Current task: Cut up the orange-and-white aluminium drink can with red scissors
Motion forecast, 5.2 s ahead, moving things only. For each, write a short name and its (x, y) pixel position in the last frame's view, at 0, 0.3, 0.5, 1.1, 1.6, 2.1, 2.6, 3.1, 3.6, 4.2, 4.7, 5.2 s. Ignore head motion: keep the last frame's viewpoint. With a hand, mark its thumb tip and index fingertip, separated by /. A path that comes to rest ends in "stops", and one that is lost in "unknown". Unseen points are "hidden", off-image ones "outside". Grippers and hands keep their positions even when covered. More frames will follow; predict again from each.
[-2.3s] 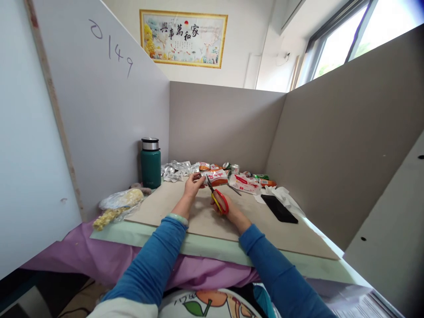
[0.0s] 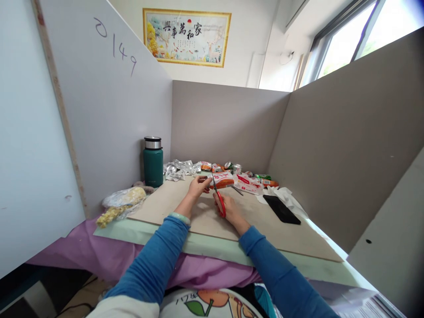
orange-and-white aluminium can: (222, 180) (221, 179) (222, 180) (218, 179) (210, 174) (210, 173) (209, 173) (211, 174) (212, 174) (213, 173) stops
red and yellow scissors: (219, 196) (219, 195) (219, 195) (216, 196) (208, 185) (213, 191) (212, 190) (215, 190) (214, 191) (215, 189) (219, 190) (219, 190)
left hand: (213, 177)/(208, 179) (213, 178)/(207, 177) (213, 177)/(208, 178) (209, 177)/(204, 177) (200, 176)/(196, 175) (201, 175)/(197, 175) (202, 174)/(197, 175) (203, 174)/(199, 175) (205, 175)/(199, 174) (206, 175)/(201, 173) stops
right hand: (214, 193)/(216, 205) (214, 192)/(215, 204) (214, 192)/(214, 204) (211, 195)/(215, 204) (202, 199)/(200, 198) unknown

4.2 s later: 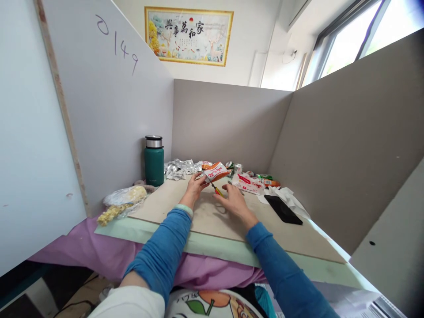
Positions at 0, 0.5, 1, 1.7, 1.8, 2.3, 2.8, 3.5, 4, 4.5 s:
orange-and-white aluminium can: (215, 172) (217, 171) (217, 172) (221, 178) (232, 190) (206, 171) (195, 170) (210, 175) (213, 175) (212, 171)
red and yellow scissors: (217, 189) (220, 190) (220, 190) (255, 182) (260, 183) (260, 183) (258, 184) (238, 184) (228, 188) (224, 197)
left hand: (208, 175)/(202, 173) (210, 174)/(204, 171) (209, 173)/(203, 170) (215, 180)/(209, 173) (227, 192)/(224, 182) (204, 177)/(202, 168) (195, 174)/(190, 168) (203, 176)/(199, 174) (208, 174)/(206, 176) (204, 170)/(203, 174)
right hand: (215, 194)/(221, 190) (222, 194)/(219, 195) (223, 194)/(219, 193) (257, 179)/(252, 180) (262, 180)/(257, 182) (261, 181)/(258, 183) (259, 179)/(255, 183) (242, 180)/(235, 184) (228, 191)/(225, 184) (218, 195)/(214, 192)

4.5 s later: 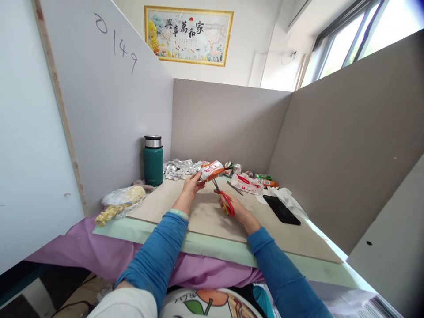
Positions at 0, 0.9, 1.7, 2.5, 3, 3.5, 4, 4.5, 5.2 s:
orange-and-white aluminium can: (211, 171) (220, 176) (224, 179) (226, 180) (225, 180) (225, 181) (225, 181) (224, 181) (223, 174)
left hand: (203, 170)/(202, 174) (210, 174)/(207, 174) (216, 177)/(211, 178) (216, 177)/(212, 179) (215, 177)/(211, 178) (215, 177)/(210, 179) (215, 177)/(210, 179) (216, 177)/(209, 178) (214, 178)/(212, 170)
right hand: (216, 195)/(213, 192) (218, 193)/(213, 192) (217, 193)/(219, 193) (217, 192)/(217, 203) (216, 193)/(218, 203) (216, 193)/(218, 204) (217, 193)/(218, 205) (216, 193)/(218, 205) (215, 197)/(218, 200)

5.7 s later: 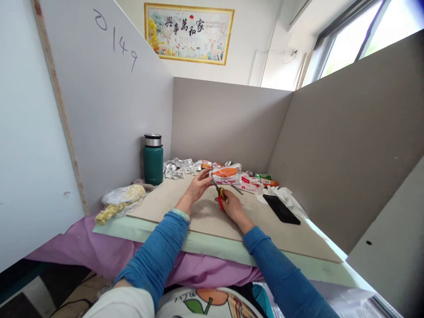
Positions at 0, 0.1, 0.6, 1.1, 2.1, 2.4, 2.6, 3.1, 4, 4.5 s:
left hand: (213, 178)/(214, 169) (214, 179)/(215, 169) (213, 174)/(211, 171) (214, 177)/(211, 175) (214, 177)/(210, 173) (214, 177)/(210, 173) (215, 177)/(211, 174) (217, 178)/(211, 177) stops

